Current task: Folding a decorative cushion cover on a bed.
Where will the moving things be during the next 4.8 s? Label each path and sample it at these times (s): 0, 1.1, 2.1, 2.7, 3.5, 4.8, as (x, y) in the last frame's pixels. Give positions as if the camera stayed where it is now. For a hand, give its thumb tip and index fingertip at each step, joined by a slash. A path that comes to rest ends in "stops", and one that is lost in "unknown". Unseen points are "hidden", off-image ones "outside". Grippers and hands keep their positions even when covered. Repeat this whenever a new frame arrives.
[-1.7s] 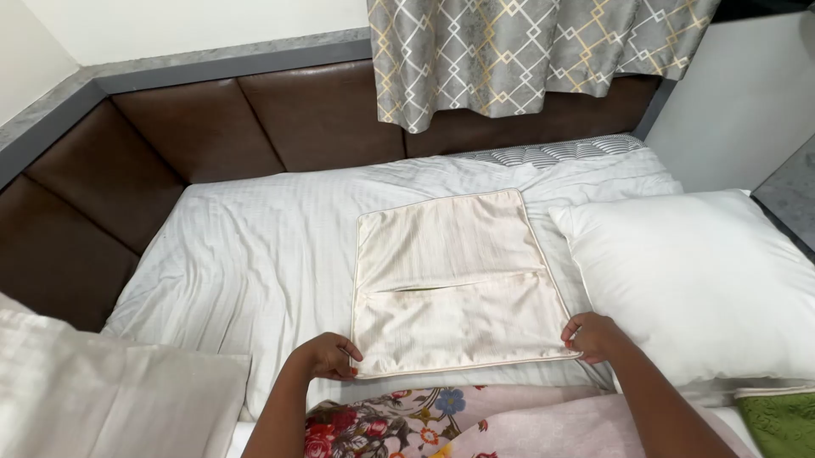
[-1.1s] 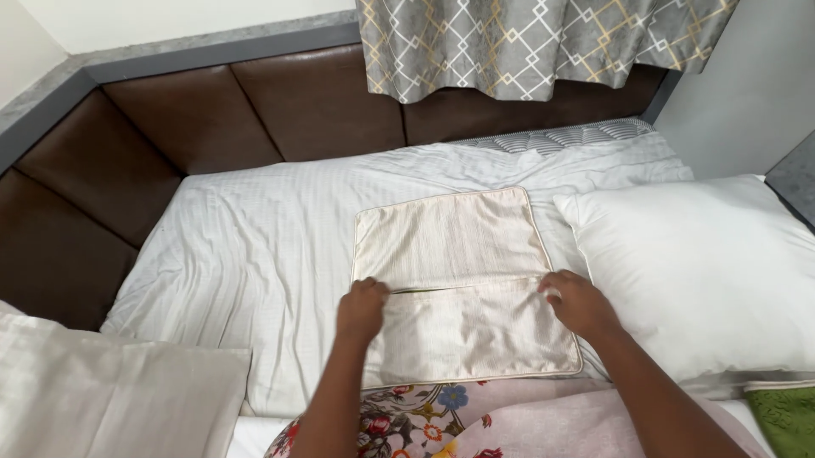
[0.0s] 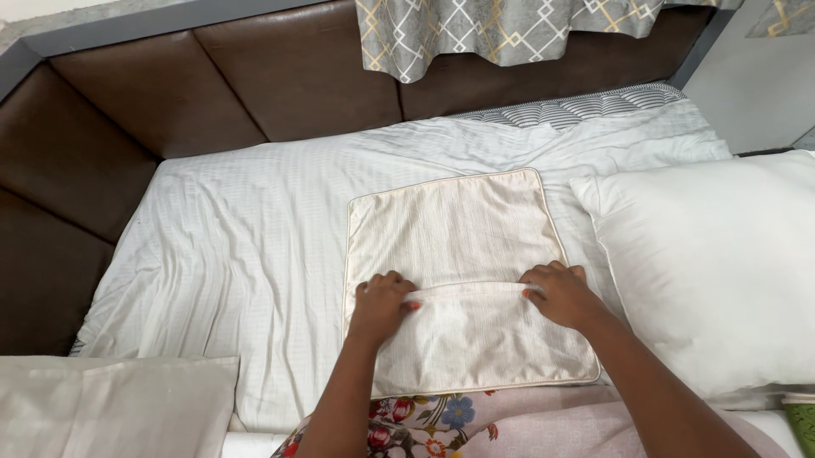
left hand: (415, 303)/(410, 289) (442, 313)/(440, 296) (401, 295)/(388, 290) (471, 325)/(458, 283) (386, 318)/(362, 291) (385, 324)/(347, 314)
right hand: (528, 294)/(523, 284) (527, 300)/(520, 282) (536, 282)/(535, 275) (471, 317)/(469, 273) (526, 307)/(559, 282) (534, 306)/(562, 283)

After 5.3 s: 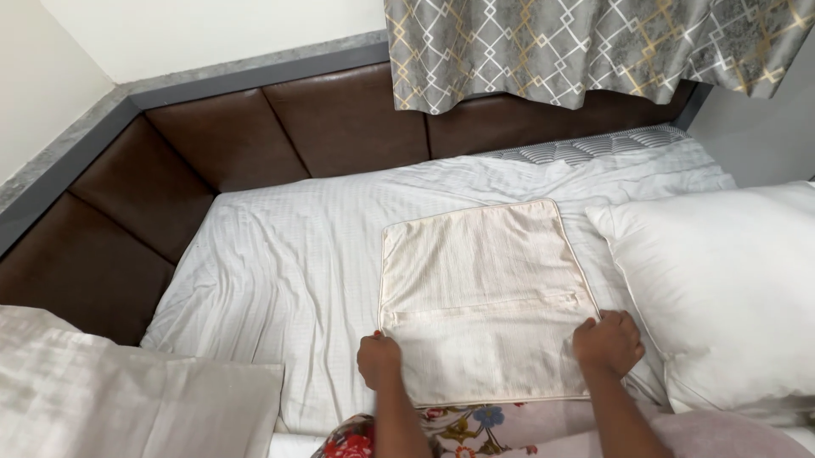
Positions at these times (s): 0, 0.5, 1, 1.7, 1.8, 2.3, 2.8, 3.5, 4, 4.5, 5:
cream satin cushion cover: (486, 299) (487, 290) (484, 293) (498, 305) (502, 305) (500, 301) (504, 303) (503, 304) (503, 304) (504, 299) (512, 300)
left hand: (380, 338)/(377, 346) (381, 358)/(373, 370) (374, 389)/(363, 393) (393, 417)/(376, 407) (398, 403)/(381, 392) (403, 410)/(384, 387) (418, 411)/(396, 398) (413, 380)/(394, 378) (398, 370)/(394, 366) (399, 359)/(382, 334) (536, 423)/(542, 411)
right hand: (591, 321)/(606, 314) (605, 368)/(613, 357) (528, 311)/(530, 312) (431, 309)/(394, 341) (439, 299)/(401, 325) (437, 300)/(402, 340) (414, 321)/(412, 310) (429, 311)/(425, 298) (444, 313)/(438, 303) (487, 309)/(484, 294) (524, 303)/(524, 294)

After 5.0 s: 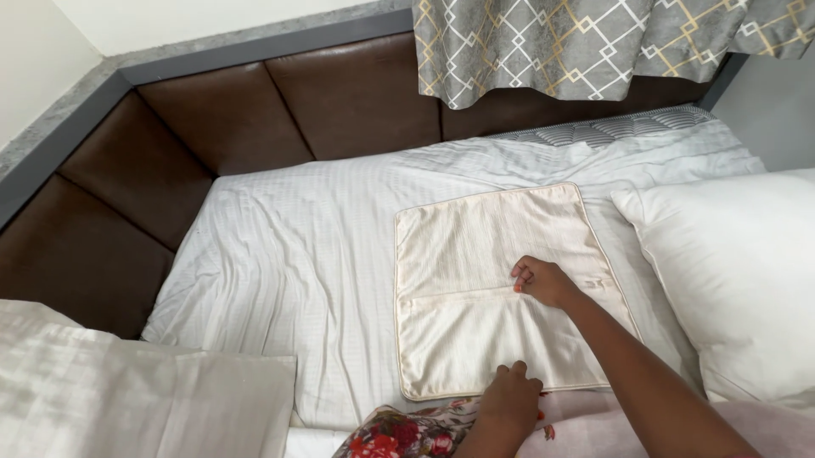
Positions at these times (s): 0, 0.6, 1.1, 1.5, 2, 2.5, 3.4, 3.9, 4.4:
cream satin cushion cover: (504, 286) (491, 292) (490, 292) (488, 295) (488, 293) (496, 304) stops
left hand: (529, 407)/(534, 395) (553, 426)/(555, 391) (573, 431)/(572, 412) (579, 439)/(568, 411) (577, 401)/(570, 378) (455, 321)/(487, 374) (407, 337)/(404, 389) (422, 324)/(424, 355) (438, 321)/(448, 344)
right hand: (516, 289)/(516, 280) (544, 290)/(535, 279) (567, 288)/(553, 280) (577, 289)/(571, 278) (573, 277)/(570, 267) (520, 308)/(519, 376) (600, 301)/(619, 370) (603, 290)/(597, 351) (592, 287)/(566, 341)

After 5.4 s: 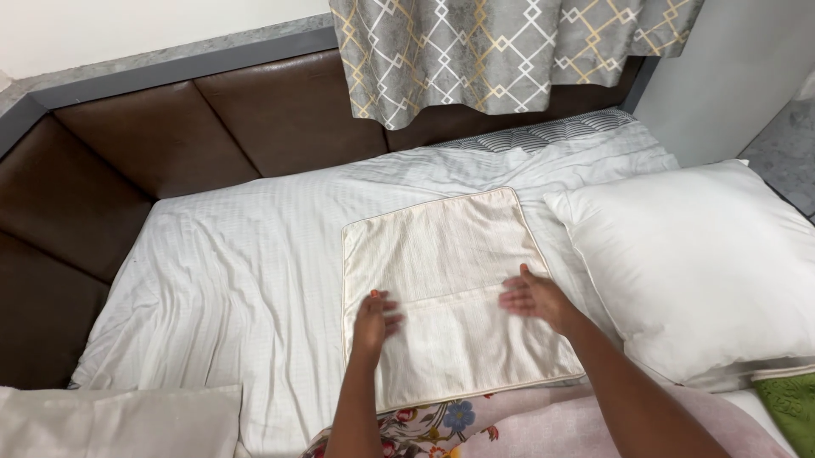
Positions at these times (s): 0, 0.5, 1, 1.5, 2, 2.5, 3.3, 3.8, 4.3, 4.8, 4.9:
left hand: (379, 295)/(393, 298) (416, 301)/(391, 278) (399, 292)/(374, 273) (382, 281)/(354, 263) (382, 262)/(354, 244) (379, 238)/(350, 220) (431, 253)/(417, 226) (429, 253)/(414, 239) (383, 264)/(357, 245) (388, 309)/(386, 302) (387, 316)/(383, 311)
right hand: (521, 267)/(502, 291) (452, 292)/(460, 259) (494, 264)/(503, 234) (483, 250)/(495, 219) (461, 240)/(473, 211) (450, 233)/(462, 203) (429, 246)/(436, 214) (425, 254)/(428, 226) (424, 267)/(428, 232) (497, 300)/(492, 285) (502, 301)/(495, 288)

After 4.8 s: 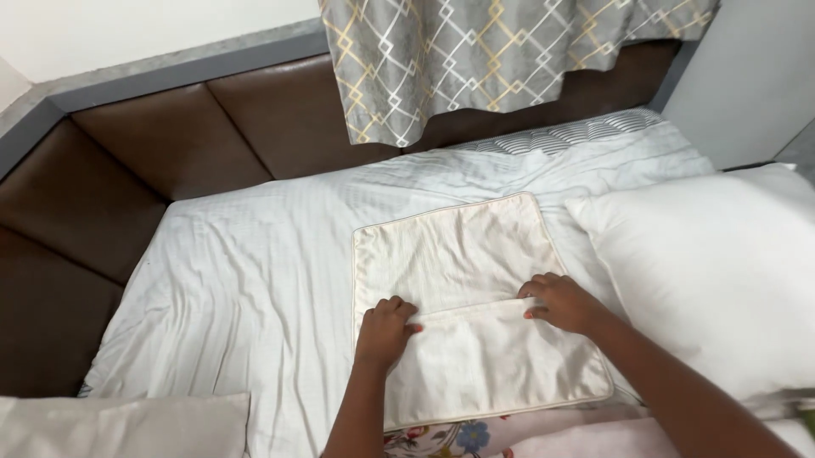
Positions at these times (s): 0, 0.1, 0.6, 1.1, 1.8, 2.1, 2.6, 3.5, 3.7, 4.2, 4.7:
left hand: (413, 321)/(411, 314) (411, 328)/(407, 323) (409, 326)/(394, 340) (392, 327)/(397, 331) (395, 331)/(396, 335) (395, 330)/(397, 335) (383, 318)/(382, 323) (397, 306)/(392, 299) (438, 316)/(429, 291) (532, 351)/(518, 314) (530, 348)/(516, 316)
right hand: (526, 315)/(520, 300) (530, 317)/(523, 302) (523, 315)/(542, 319) (544, 304)/(530, 300) (541, 312)/(539, 306) (536, 314)/(539, 308) (550, 291)/(551, 284) (529, 275)/(528, 281) (558, 247)/(525, 276) (573, 228)/(530, 265) (564, 211)/(526, 238)

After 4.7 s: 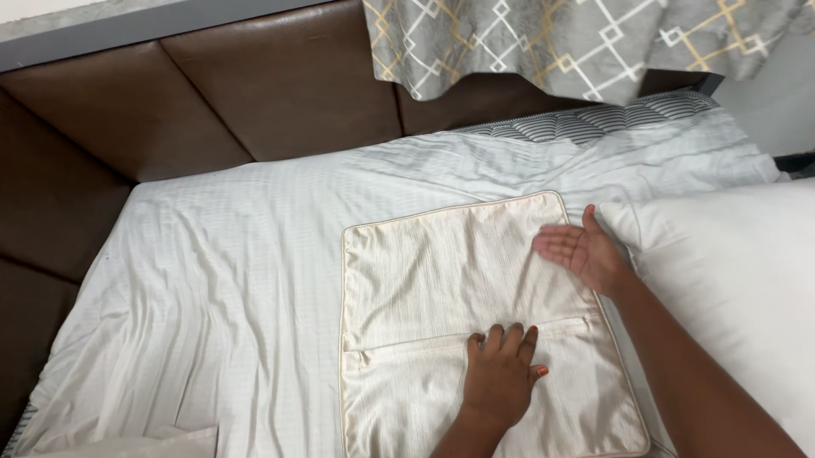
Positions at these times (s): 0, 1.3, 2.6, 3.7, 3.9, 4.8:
left hand: (545, 370)/(529, 330) (547, 375)/(531, 328) (491, 359)/(475, 323) (481, 381)/(478, 382) (484, 385)/(475, 380) (475, 381)/(468, 369)
right hand: (591, 206)/(541, 235) (472, 305)/(456, 265) (527, 364)/(494, 341) (506, 393)/(481, 373) (511, 391)/(484, 374) (500, 380)/(479, 372)

